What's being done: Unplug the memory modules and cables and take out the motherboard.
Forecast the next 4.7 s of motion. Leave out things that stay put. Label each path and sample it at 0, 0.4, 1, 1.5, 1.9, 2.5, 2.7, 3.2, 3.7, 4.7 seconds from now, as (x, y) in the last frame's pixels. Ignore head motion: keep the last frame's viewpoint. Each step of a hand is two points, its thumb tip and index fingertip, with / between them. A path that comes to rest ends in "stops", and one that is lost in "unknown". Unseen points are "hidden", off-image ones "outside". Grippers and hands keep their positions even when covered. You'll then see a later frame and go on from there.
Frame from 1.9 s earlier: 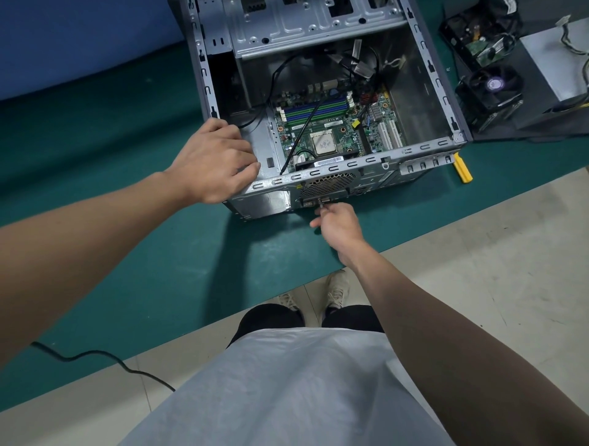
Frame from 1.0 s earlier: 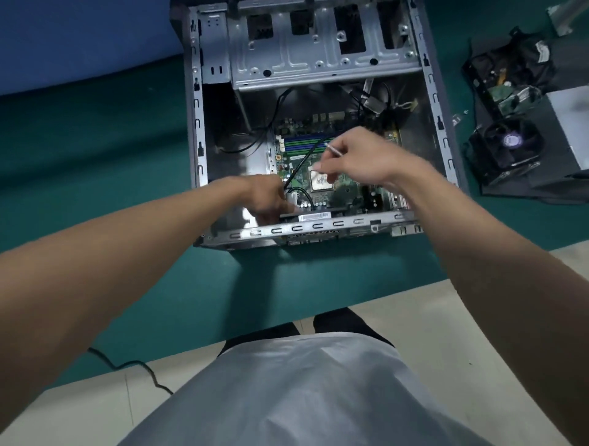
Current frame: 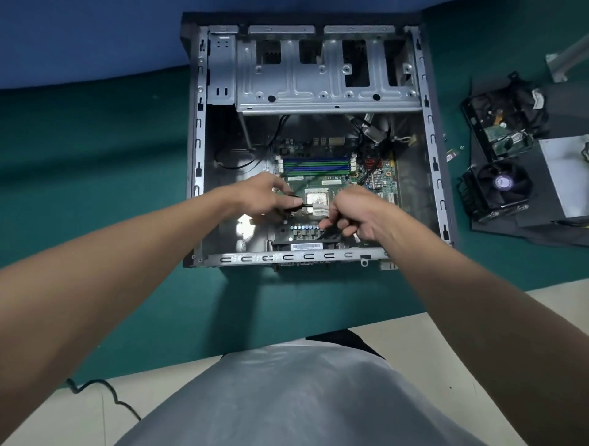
thin silver tool: (355, 236) (381, 162) (404, 155) (408, 151) (398, 139) (386, 127) (388, 127) (395, 132) stops
short black cable with white label: (315, 211) (336, 212) (340, 220) (339, 221) (338, 219) stops
left hand: (302, 204)/(291, 206) (340, 190)/(334, 193) (354, 188)/(354, 191) (356, 188)/(356, 188) (351, 183)/(351, 182) (344, 175)/(345, 175) (347, 177)/(348, 176) stops
right hand: (337, 218)/(331, 210) (341, 175)/(338, 175) (351, 172)/(360, 182) (358, 175)/(363, 181) (348, 169)/(358, 174) (339, 161)/(351, 167) (342, 164)/(352, 167) (347, 169)/(355, 171) stops

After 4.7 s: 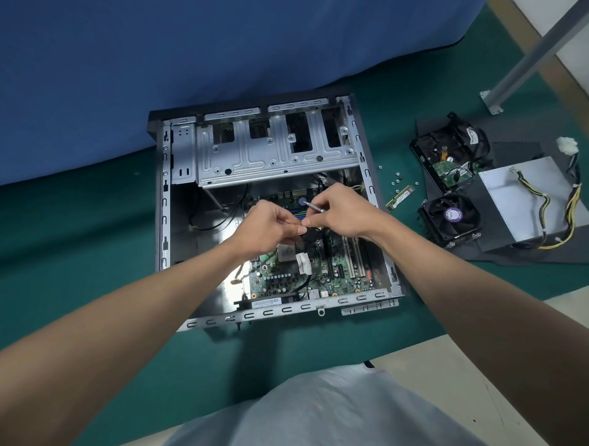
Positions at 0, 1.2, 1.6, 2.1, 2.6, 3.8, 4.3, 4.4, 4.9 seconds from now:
thin silver tool: (313, 206) (403, 232) (417, 234) (407, 245) stops
short black cable with white label: (304, 263) (305, 266) (305, 267) (297, 254) (285, 251) (285, 251) (284, 244) (284, 244) (271, 243)
long black cable with orange connector: (242, 267) (242, 267) (242, 267) (242, 267) (255, 241) (238, 217) (258, 238) stops
left hand: (303, 231)/(306, 231) (313, 234)/(314, 235) (314, 234)/(312, 235) (306, 220)/(304, 223) (248, 215)/(249, 214) (219, 226)/(226, 218) (237, 271)/(231, 266) (234, 280)/(234, 267) (229, 280)/(230, 264)
right hand: (300, 223)/(307, 226) (394, 243)/(383, 241) (400, 244)/(397, 240) (413, 250)/(413, 241) (319, 219)/(310, 207) (315, 210)/(315, 199) (264, 281)/(274, 279) (263, 278)/(274, 280) (256, 278)/(273, 280)

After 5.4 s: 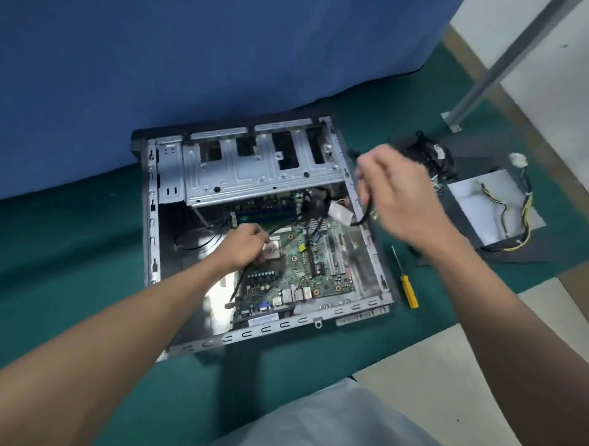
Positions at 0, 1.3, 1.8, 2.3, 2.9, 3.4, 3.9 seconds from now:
green motherboard: (291, 256) (291, 256) (291, 251) (291, 247) (278, 224) (311, 239) (378, 147)
short black cable with white label: (341, 213) (395, 241) stops
long black cable with orange connector: (262, 239) (242, 223) hidden hidden (196, 250) (187, 249) (234, 198)
left hand: (266, 230)/(270, 242) (239, 221)/(244, 218) (228, 218)/(235, 215) (227, 212)/(234, 212) (233, 204)/(234, 209) (226, 210)/(225, 221) (236, 166)/(251, 196)
right hand: (361, 157)/(358, 180) (282, 290)/(281, 285) (301, 297)/(310, 296) (301, 285)/(297, 291) (284, 235)/(271, 224) (297, 236)/(303, 219) (480, 64)/(435, 83)

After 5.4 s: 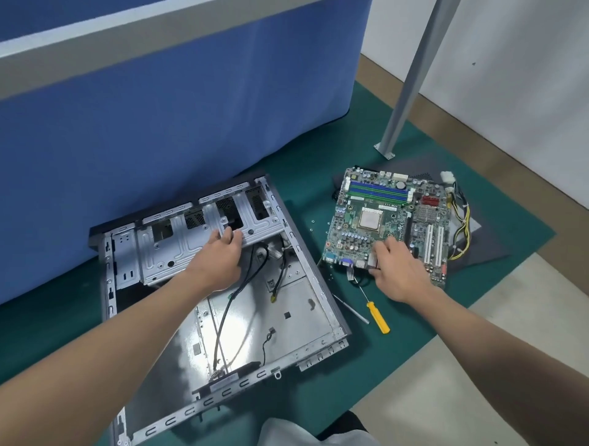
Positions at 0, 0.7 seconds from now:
green motherboard: (391, 223) (367, 224)
right hand: (369, 268)/(375, 252) (349, 262)/(356, 246)

